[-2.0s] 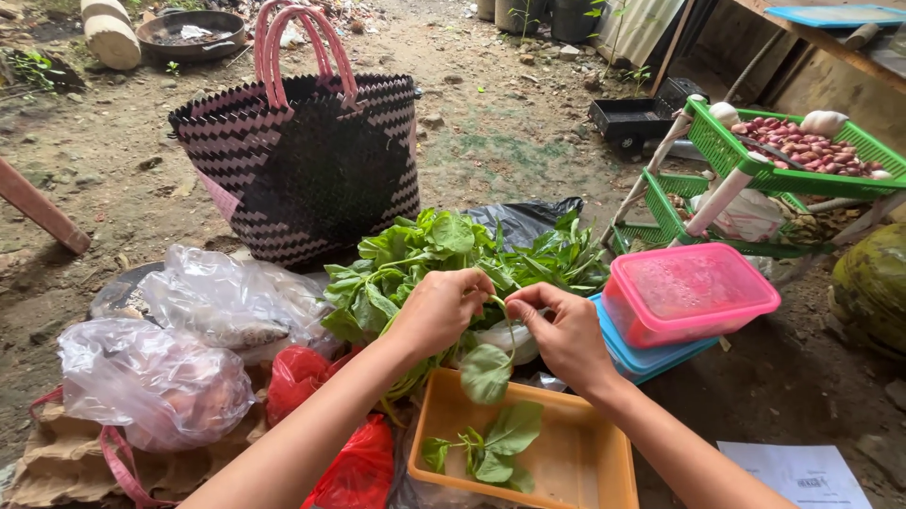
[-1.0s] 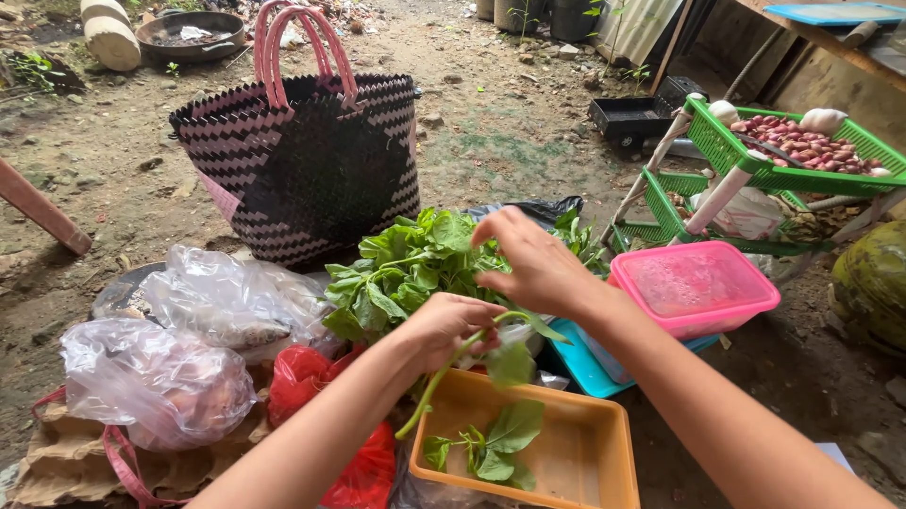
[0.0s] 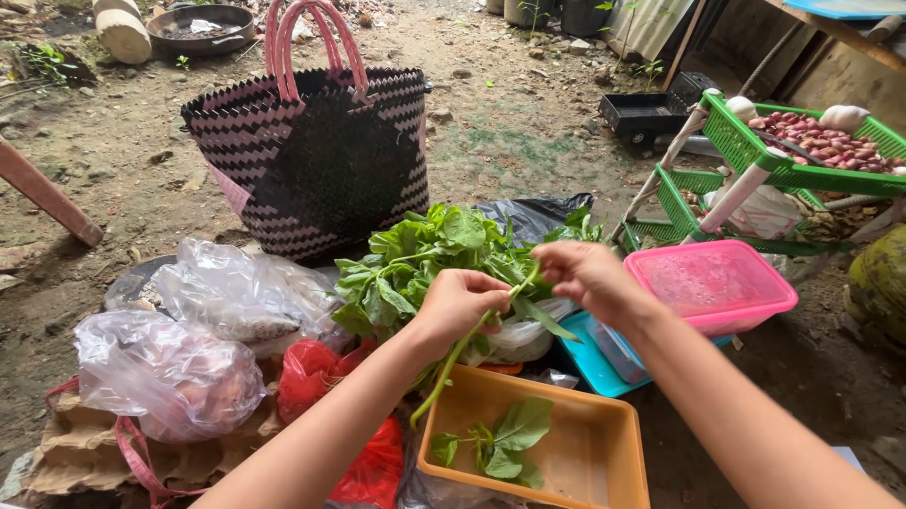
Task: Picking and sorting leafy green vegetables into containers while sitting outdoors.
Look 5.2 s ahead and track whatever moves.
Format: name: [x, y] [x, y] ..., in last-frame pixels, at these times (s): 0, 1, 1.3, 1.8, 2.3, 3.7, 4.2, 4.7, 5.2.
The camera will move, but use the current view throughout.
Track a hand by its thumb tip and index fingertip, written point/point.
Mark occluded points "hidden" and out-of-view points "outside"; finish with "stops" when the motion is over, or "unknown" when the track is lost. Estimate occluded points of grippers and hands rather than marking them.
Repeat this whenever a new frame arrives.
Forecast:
leafy green stalk: [470, 334] [439, 317] [449, 312] [459, 330] [446, 328] [416, 312] [495, 204] hidden hidden
left hand: [506, 294]/[510, 294] [478, 281]/[487, 273] [481, 280]/[488, 274] [482, 300]/[487, 290] [470, 295]/[491, 274] [399, 216]/[407, 192] [441, 190]/[445, 189] [477, 321]/[459, 320] [472, 282]/[471, 280]
right hand: [541, 249]/[537, 256] [541, 305]/[548, 286] [514, 281]/[511, 282] [489, 295]/[497, 294] [514, 272]/[515, 266] [521, 394]/[521, 392] [515, 260]/[501, 259] [540, 168]/[543, 155] [521, 222]/[517, 219]

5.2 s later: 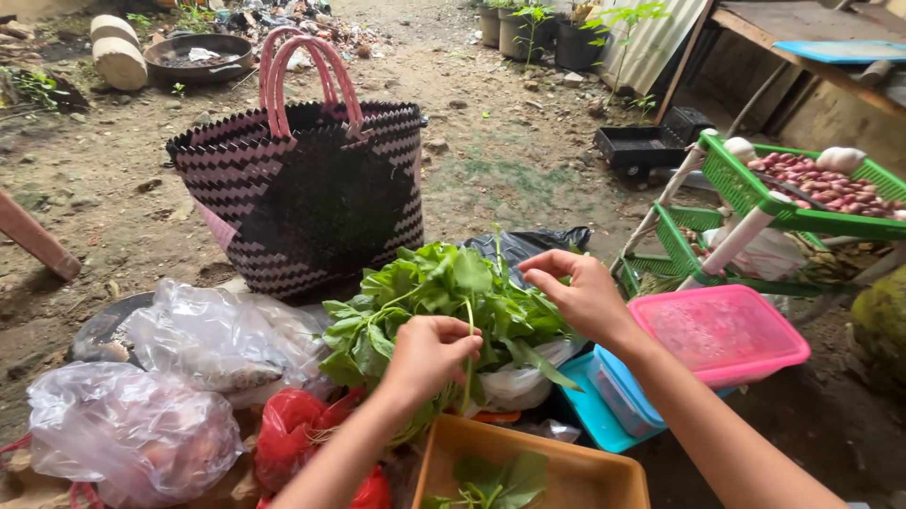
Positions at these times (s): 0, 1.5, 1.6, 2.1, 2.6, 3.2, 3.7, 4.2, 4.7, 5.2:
thin leafy green stalk: [470, 314] [496, 371] [491, 373] [452, 403] [465, 419] [473, 406] [482, 428] [462, 428] [458, 428] [448, 433]
left hand: [476, 338]/[474, 334] [478, 391]/[479, 374] [476, 391]/[478, 375] [446, 412]/[450, 403] [484, 397]/[485, 392] [491, 393]/[491, 381] [493, 399]/[494, 394] [478, 390]/[483, 386] [481, 384]/[485, 379] [467, 387]/[472, 384]
right hand: [529, 276]/[524, 270] [524, 334]/[531, 339] [536, 322]/[544, 326] [522, 403]/[516, 391] [508, 363]/[516, 359] [516, 350]/[522, 355] [508, 384]/[521, 386] [512, 382]/[510, 368] [499, 386]/[497, 378] [556, 333]/[547, 336]

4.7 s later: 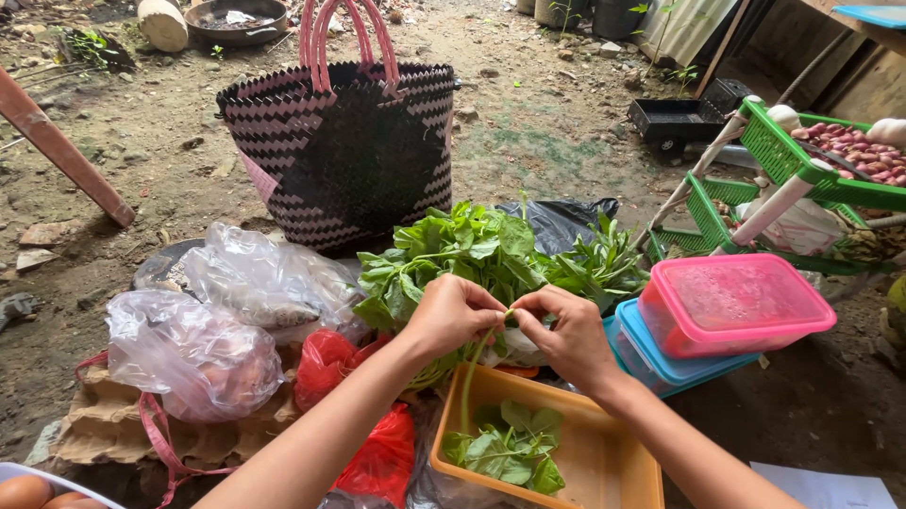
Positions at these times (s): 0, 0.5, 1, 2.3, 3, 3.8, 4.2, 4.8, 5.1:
thin leafy green stalk: [478, 353] [468, 361] [514, 319] hidden hidden hidden hidden hidden hidden
thin leafy green stalk: hidden hidden hidden [456, 346] [457, 350] [479, 352] [462, 367] [504, 297] [566, 205]
left hand: [500, 317]/[505, 314] [488, 321]/[492, 320] [496, 266]/[497, 270] [469, 311]/[467, 321] [481, 314]/[481, 323] [502, 319]/[502, 325] [491, 333]/[491, 330] [486, 260]/[491, 271] [464, 311]/[444, 311]
right hand: [517, 317]/[516, 311] [574, 275]/[565, 278] [518, 335]/[503, 333] [485, 316]/[486, 307] [501, 315]/[501, 309] [517, 319]/[514, 318] [562, 260]/[555, 269] [507, 328]/[495, 327] [568, 221]/[566, 222]

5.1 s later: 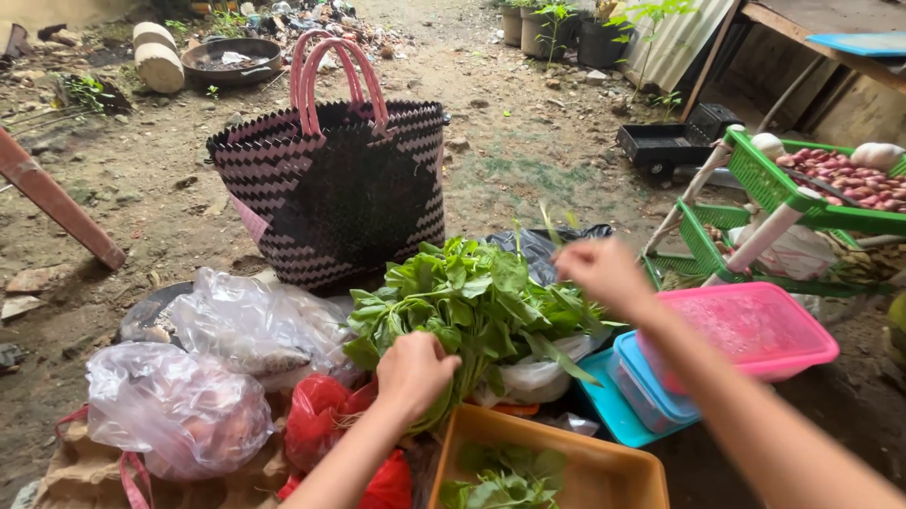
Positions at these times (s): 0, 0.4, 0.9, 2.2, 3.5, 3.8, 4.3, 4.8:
long thick leafy green stalk: hidden hidden hidden [496, 377] [504, 349] [498, 359] [424, 376] [465, 384]
left hand: [458, 356]/[437, 356] [451, 351]/[441, 349] [415, 308]/[402, 295] [483, 394]/[499, 358] [514, 313]/[522, 294] [508, 311]/[517, 292] [441, 325]/[449, 310] [477, 330]/[484, 324]
right hand: [560, 260]/[558, 261] [494, 314]/[488, 309] [450, 329]/[459, 326] [577, 298]/[569, 302] [556, 299]/[546, 295] [551, 289]/[544, 292] [652, 250]/[642, 255] [521, 336]/[522, 322]

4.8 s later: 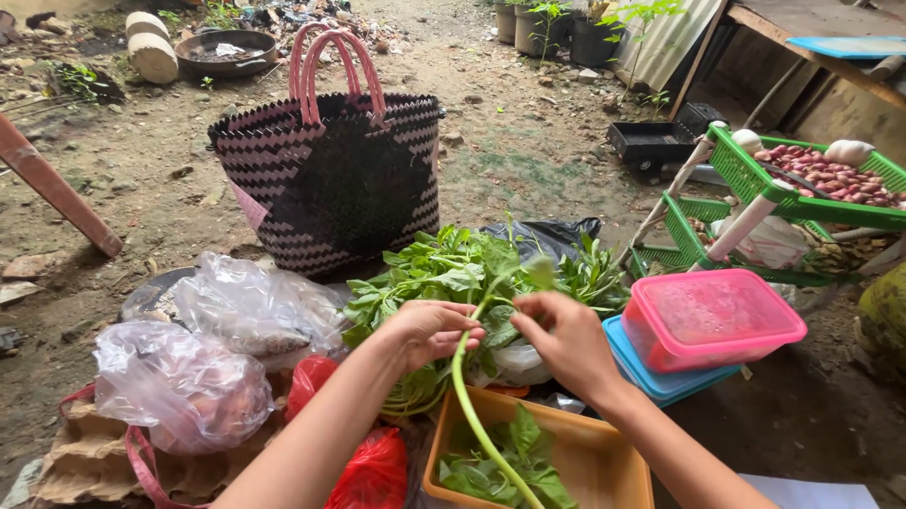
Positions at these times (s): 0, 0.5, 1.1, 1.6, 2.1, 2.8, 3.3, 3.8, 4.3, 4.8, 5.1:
long thick leafy green stalk: [459, 370] [482, 372] [447, 389] [463, 387] [441, 384] [441, 378] [467, 376] [450, 376] [441, 386] [428, 369] [420, 362]
left hand: [470, 318]/[477, 312] [494, 323]/[499, 316] [489, 331]/[497, 333] [496, 330]/[498, 333] [474, 350]/[480, 354] [465, 335]/[472, 343] [483, 355]/[492, 365] [477, 330]/[485, 343] [497, 347]/[502, 366] [496, 337]/[497, 353] [503, 335]/[507, 352]
right hand: [512, 322]/[513, 308] [506, 311]/[514, 311] [510, 335]/[504, 324] [515, 321]/[510, 319] [600, 242]/[588, 245] [525, 403]/[527, 409] [507, 320]/[513, 313] [484, 401]/[502, 394] [511, 347]/[502, 337] [511, 339]/[503, 338] [539, 315]/[529, 309]

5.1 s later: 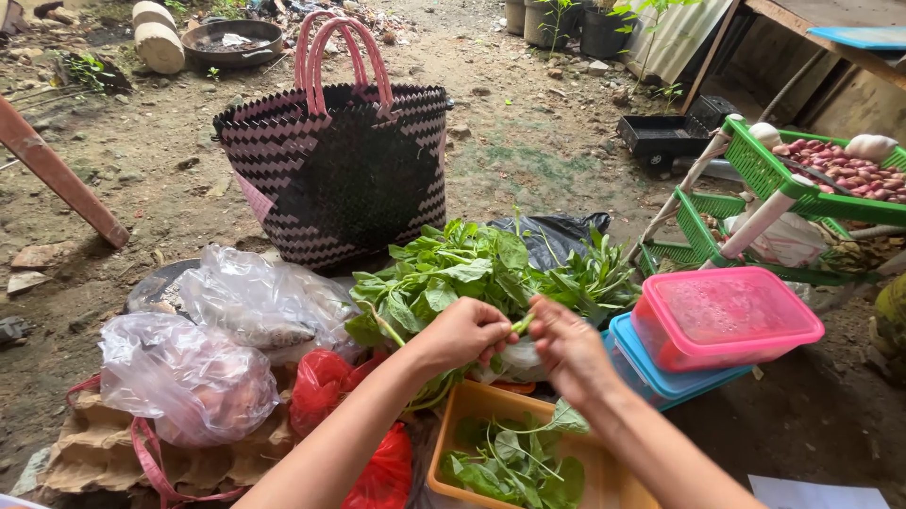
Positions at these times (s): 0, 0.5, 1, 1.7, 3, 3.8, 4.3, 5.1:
long thick leafy green stalk: [425, 353] [398, 339] [547, 237] [541, 166] [523, 177] stops
leafy green stalk with root: hidden hidden hidden hidden [483, 327] [489, 304] [489, 272] [447, 345]
left hand: [509, 328]/[512, 344] [476, 323]/[480, 337] [543, 250]/[541, 210] [463, 318]/[442, 322] [508, 302]/[506, 308] [494, 297]/[493, 309] [482, 278]/[475, 266] [457, 323]/[458, 328]
right hand: [546, 307]/[536, 302] [587, 334]/[576, 333] [582, 233]/[565, 229] [541, 248]/[535, 244] [517, 285]/[517, 279] [524, 292]/[531, 287] [546, 272]/[544, 273] [662, 227]/[655, 232]

